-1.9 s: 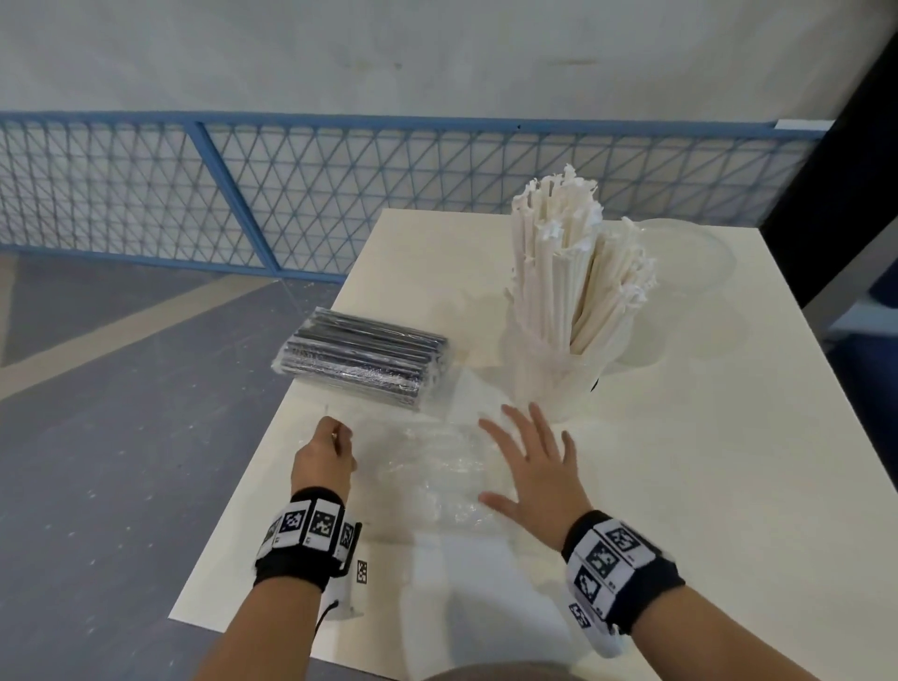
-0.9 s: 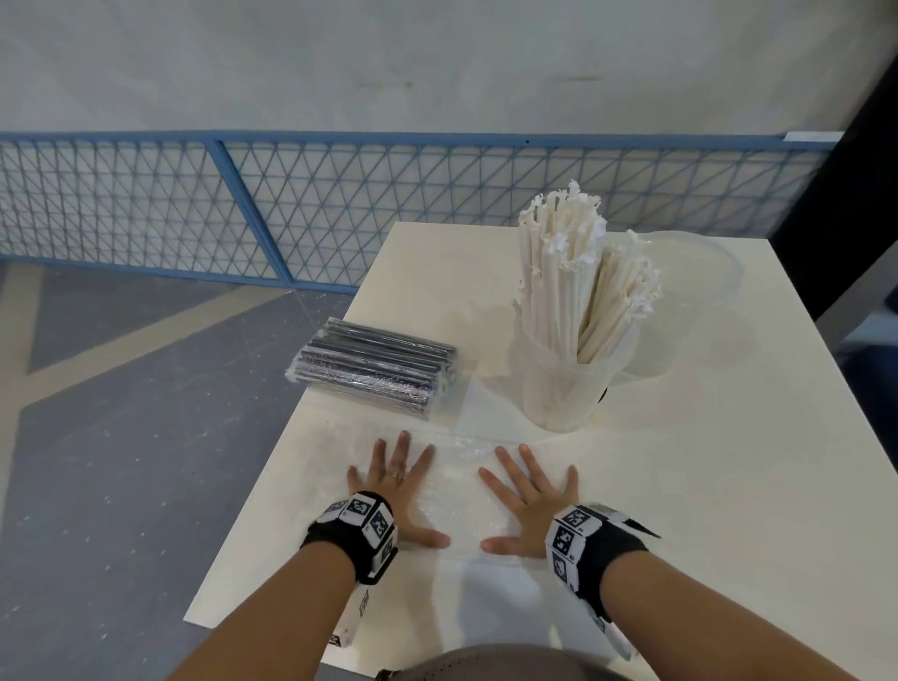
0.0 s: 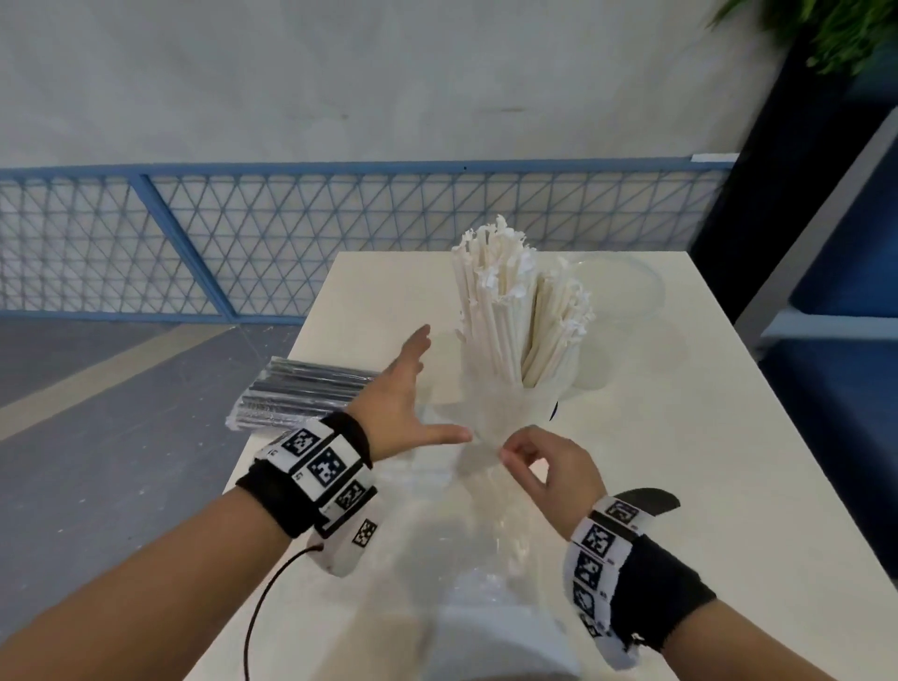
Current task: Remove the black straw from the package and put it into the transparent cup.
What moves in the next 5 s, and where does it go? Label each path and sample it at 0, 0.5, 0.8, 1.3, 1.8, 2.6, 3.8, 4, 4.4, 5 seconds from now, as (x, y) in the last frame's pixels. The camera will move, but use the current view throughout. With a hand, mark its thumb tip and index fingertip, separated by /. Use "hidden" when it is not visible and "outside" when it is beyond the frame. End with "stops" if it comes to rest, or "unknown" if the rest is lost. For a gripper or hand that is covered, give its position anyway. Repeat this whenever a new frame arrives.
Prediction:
bunch of white paper-wrapped straws: (516, 316) (518, 313) (517, 313) (537, 293) (542, 288) (529, 299) (519, 346) (520, 348) (524, 346) (530, 345)
left hand: (475, 439)/(429, 325) (503, 382)/(470, 300) (495, 381)/(485, 318) (544, 357)/(513, 287) (544, 335)/(501, 257) (538, 316)/(506, 249) (553, 303)/(536, 274) (553, 294)/(534, 254) (547, 310)/(533, 273) (538, 305)/(533, 278)
right hand: (497, 450)/(501, 451) (543, 326)/(580, 290) (513, 365)/(577, 274) (522, 325)/(559, 281) (533, 283)/(591, 234) (539, 275)/(567, 246) (555, 302)/(560, 275) (563, 306)/(560, 279) (575, 304)/(563, 277) (593, 316)/(565, 306)

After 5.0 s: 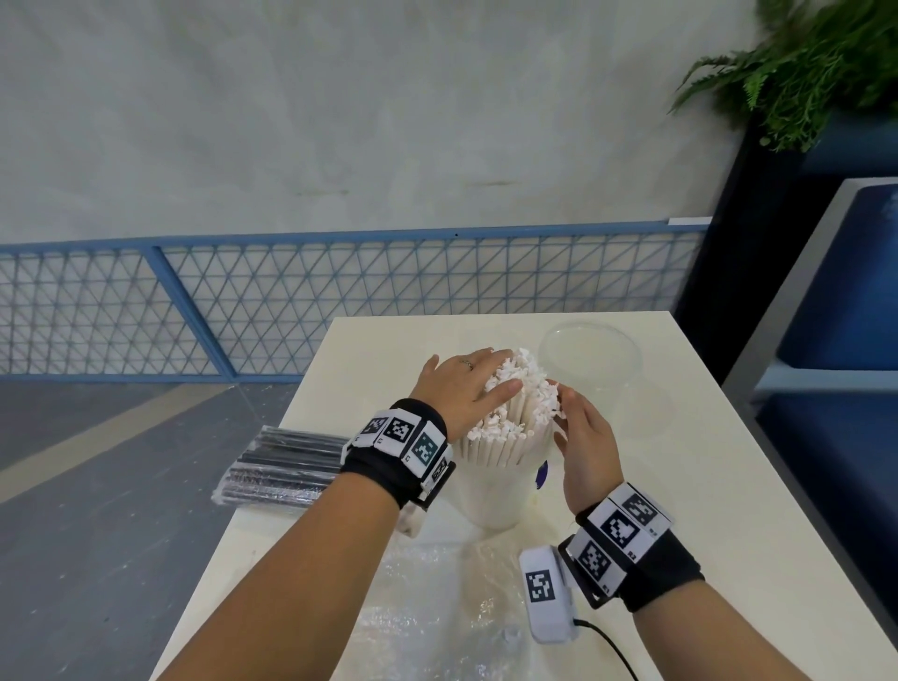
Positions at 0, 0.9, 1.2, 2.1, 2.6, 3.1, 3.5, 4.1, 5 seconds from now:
bunch of white paper-wrapped straws: (509, 417) (486, 406) stops
plastic package of black straws: (283, 469) (283, 469) (283, 469) (257, 467) (230, 463) (209, 552) (409, 624) (725, 579) (671, 445)
transparent plastic cup: (592, 368) (592, 368) (592, 368) (592, 368) (592, 368) (592, 368) (592, 368) (592, 368) (629, 417)
left hand: (513, 380)/(511, 351) (408, 422)/(410, 401) (354, 512)/(352, 497) (264, 479)/(218, 477) (255, 443)/(227, 444) (288, 460)/(265, 423) (402, 517)/(380, 469) (576, 459)/(509, 388) (574, 418)/(514, 356)
right hand: (567, 389)/(542, 379) (554, 429)/(552, 419) (525, 484)/(518, 495) (356, 497)/(383, 469) (379, 518)/(394, 506) (382, 554)/(420, 502) (505, 568)/(492, 558) (633, 401)/(629, 406) (665, 412)/(652, 405)

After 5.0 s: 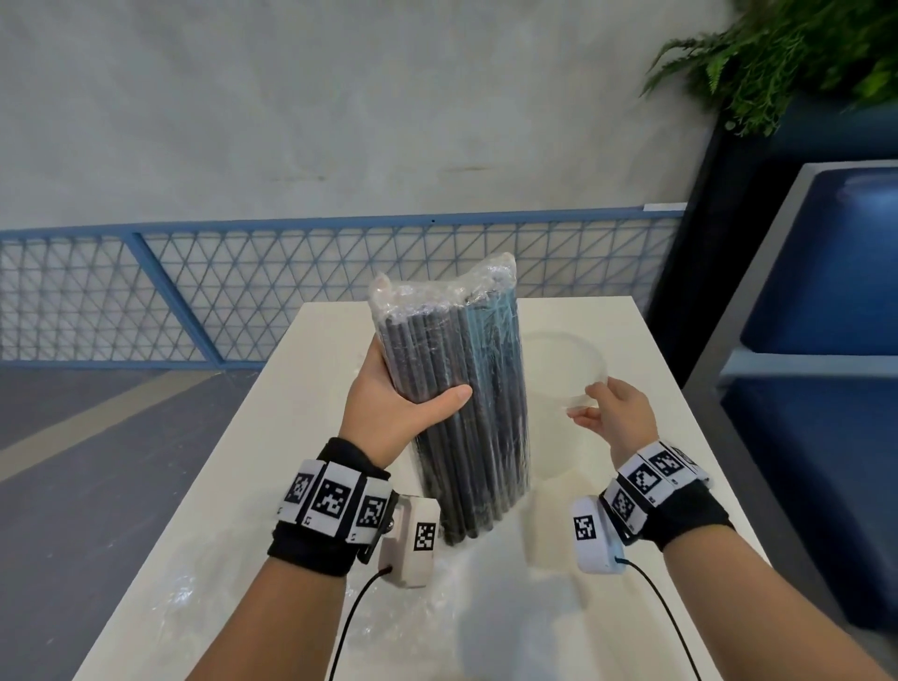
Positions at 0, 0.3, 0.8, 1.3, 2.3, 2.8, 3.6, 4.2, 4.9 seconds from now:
plastic package of black straws: (456, 400) (456, 415) (536, 476) (573, 530) (562, 531) (556, 522) (560, 536) (535, 546) (555, 525)
transparent plastic cup: (558, 396) (594, 491) stops
left hand: (469, 391)/(423, 333) (467, 409)/(424, 345) (565, 489)/(525, 394) (580, 490)/(547, 395) (528, 426)/(556, 385) (507, 407)/(550, 391) (517, 410)/(540, 411) (478, 305)/(480, 304) (557, 525)/(496, 379)
right hand: (591, 390)/(583, 384) (610, 424)/(619, 412) (532, 519)/(582, 419) (600, 501)/(600, 450) (610, 502)/(599, 442) (592, 477)/(592, 438) (599, 489)/(594, 446) (563, 539)/(569, 461) (601, 529)/(591, 445)

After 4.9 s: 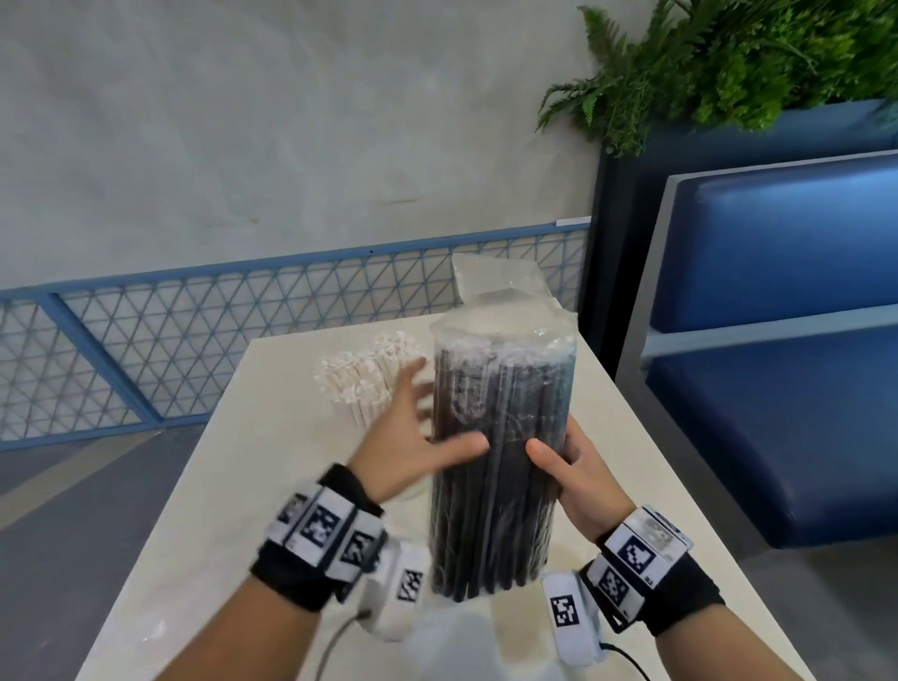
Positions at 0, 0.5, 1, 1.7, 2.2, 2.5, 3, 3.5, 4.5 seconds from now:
plastic package of black straws: (498, 456) (454, 442) (448, 444) (427, 447) stops
left hand: (494, 444)/(439, 355) (462, 486)/(444, 392) (448, 482)/(437, 404) (441, 474)/(445, 396) (438, 478)/(442, 403) (446, 473)/(454, 402) (448, 481)/(450, 406) (429, 482)/(426, 411) (448, 473)/(429, 400)
right hand: (531, 448)/(522, 400) (510, 403)/(508, 378) (530, 393)/(513, 399) (493, 425)/(494, 422) (502, 418)/(505, 396) (492, 420)/(497, 399) (519, 414)/(515, 406) (538, 374)/(538, 376) (553, 365)/(545, 357)

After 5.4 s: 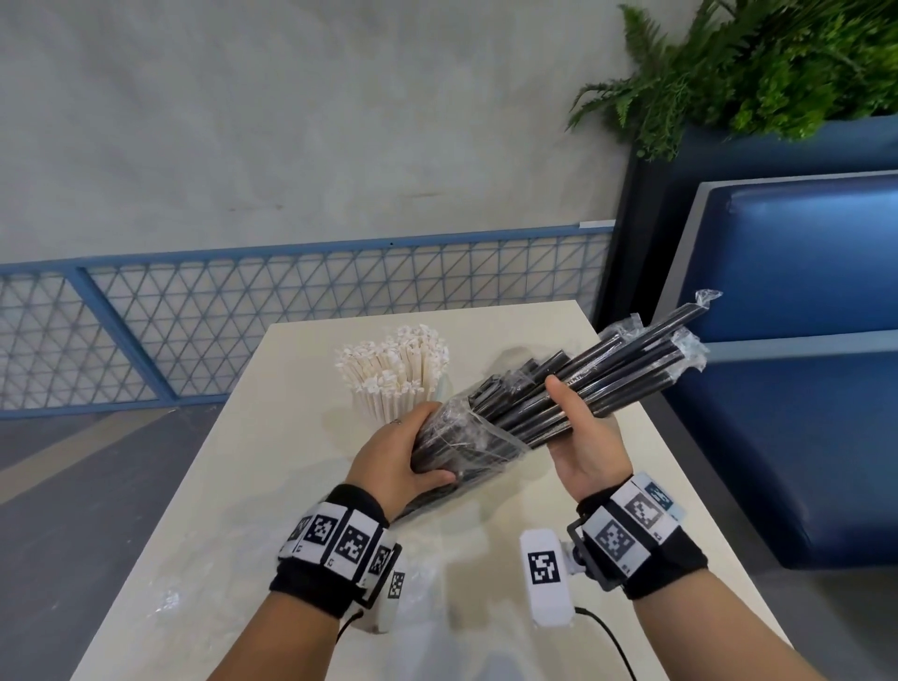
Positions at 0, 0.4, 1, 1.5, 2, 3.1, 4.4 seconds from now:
plastic package of black straws: (446, 452) (440, 450) (425, 446) (448, 443) (449, 444) (472, 453) (465, 443)
bunch of wrapped black straws: (596, 382) (628, 368) (682, 349) (610, 331) (534, 380) stops
bunch of wrapped black straws: hidden hidden hidden hidden hidden (541, 391) (596, 347)
left hand: (458, 472)/(445, 403) (446, 459)/(422, 393) (426, 441)/(402, 392) (452, 437)/(430, 389) (458, 439)/(434, 390) (488, 466)/(478, 414) (472, 454)/(465, 404)
right hand: (543, 382)/(542, 367) (589, 346)/(582, 350) (649, 325)/(643, 331) (563, 339)/(583, 327) (573, 337)/(600, 321) (496, 393)/(500, 384) (538, 350)/(548, 339)

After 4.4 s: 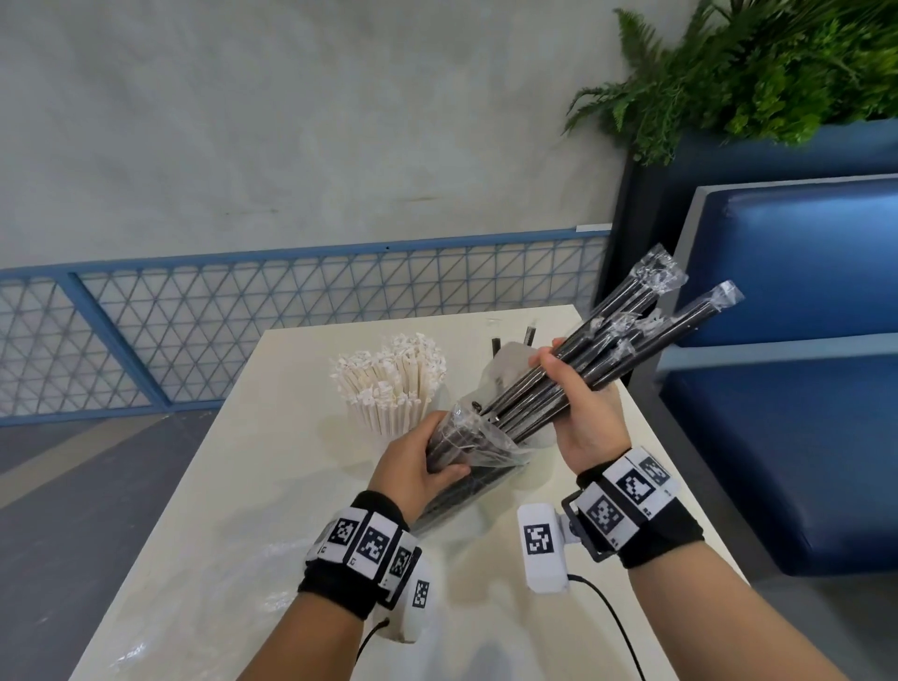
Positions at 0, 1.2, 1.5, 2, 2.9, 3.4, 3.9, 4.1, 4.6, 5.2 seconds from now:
plastic package of black straws: (463, 456) (442, 454) (435, 453) (436, 437) (446, 426) (444, 428) (444, 430) (444, 431) (468, 428) (452, 450)
bunch of wrapped black straws: (596, 358) (650, 340) (663, 345) (648, 306) (544, 370) (540, 379) (539, 380) (542, 376) (556, 373) (556, 373)
left hand: (471, 468)/(463, 415) (440, 443)/(422, 402) (432, 439)/(416, 403) (426, 424)/(407, 390) (438, 415)/(419, 382) (434, 416)/(416, 382) (437, 420)/(416, 384) (435, 420)/(416, 385) (498, 483)/(458, 410) (481, 475)/(450, 427)
right hand: (537, 361)/(547, 350) (590, 330)/(586, 333) (609, 332)/(605, 336) (583, 319)/(596, 315) (532, 340)/(547, 330) (547, 330)/(554, 330) (551, 351)/(540, 342) (553, 349)/(558, 329) (493, 401)/(480, 397) (487, 433)/(487, 415)

